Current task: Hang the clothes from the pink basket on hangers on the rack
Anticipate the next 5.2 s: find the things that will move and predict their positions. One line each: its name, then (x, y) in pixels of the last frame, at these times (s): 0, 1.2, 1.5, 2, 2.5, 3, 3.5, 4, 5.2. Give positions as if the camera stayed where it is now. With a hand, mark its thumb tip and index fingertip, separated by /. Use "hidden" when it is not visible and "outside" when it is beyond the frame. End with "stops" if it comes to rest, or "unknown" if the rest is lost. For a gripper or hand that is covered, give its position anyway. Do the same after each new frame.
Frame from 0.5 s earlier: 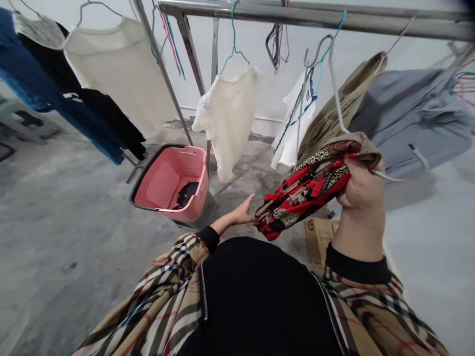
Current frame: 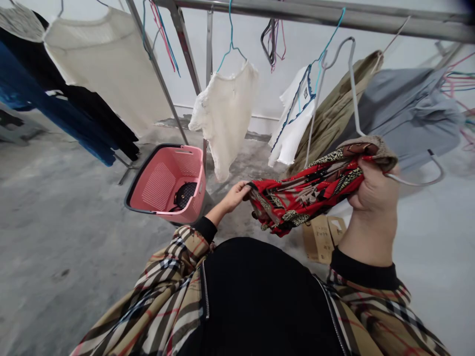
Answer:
red patterned top: (312, 193) (261, 190) (260, 190) (259, 196) (267, 212) (262, 215) (264, 216) (257, 213) (259, 205)
white wire hanger: (356, 119) (289, 171) (277, 203) (283, 173) (272, 177) (270, 179) (266, 186) (284, 199) (294, 183)
left hand: (253, 187)/(253, 188) (263, 131)/(264, 134) (274, 134)/(275, 133) (248, 148)/(244, 153) (263, 187)/(255, 189) (274, 197)/(278, 192) (268, 204)/(269, 204) (260, 187)/(257, 190) (258, 181)/(264, 177)
right hand: (354, 157)/(361, 149) (280, 184)/(289, 179) (256, 201)/(268, 194) (282, 186)/(278, 183) (275, 192)/(270, 188) (273, 195)/(267, 194) (274, 199)/(269, 198) (290, 198)/(287, 202) (301, 195)/(306, 190)

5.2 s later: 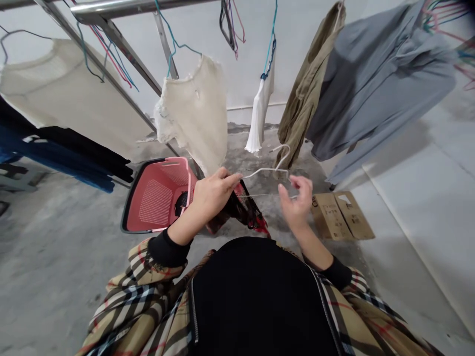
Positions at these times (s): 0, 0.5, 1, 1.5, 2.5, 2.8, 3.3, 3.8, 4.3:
red patterned top: (239, 208) (239, 216) (242, 214) (236, 209) (243, 205) (244, 203) (269, 206) (266, 178) (252, 130)
white wire hanger: (271, 176) (290, 178) (257, 176) (245, 187) (238, 180) (243, 180) (270, 174) (276, 103) (250, 18)
left hand: (232, 183)/(239, 176) (238, 186)/(248, 178) (212, 186)/(214, 178) (202, 193)/(206, 188) (201, 192)/(204, 188) (207, 189)/(211, 185) (198, 190)/(200, 187) (203, 206)/(201, 197) (198, 232)/(195, 225)
right hand: (280, 187)/(285, 180) (254, 208)/(255, 209) (271, 202)/(267, 203) (294, 192)/(288, 188) (302, 186)/(299, 172) (295, 188)/(288, 188) (335, 187)/(329, 183) (334, 132)/(332, 122) (278, 29)/(281, 32)

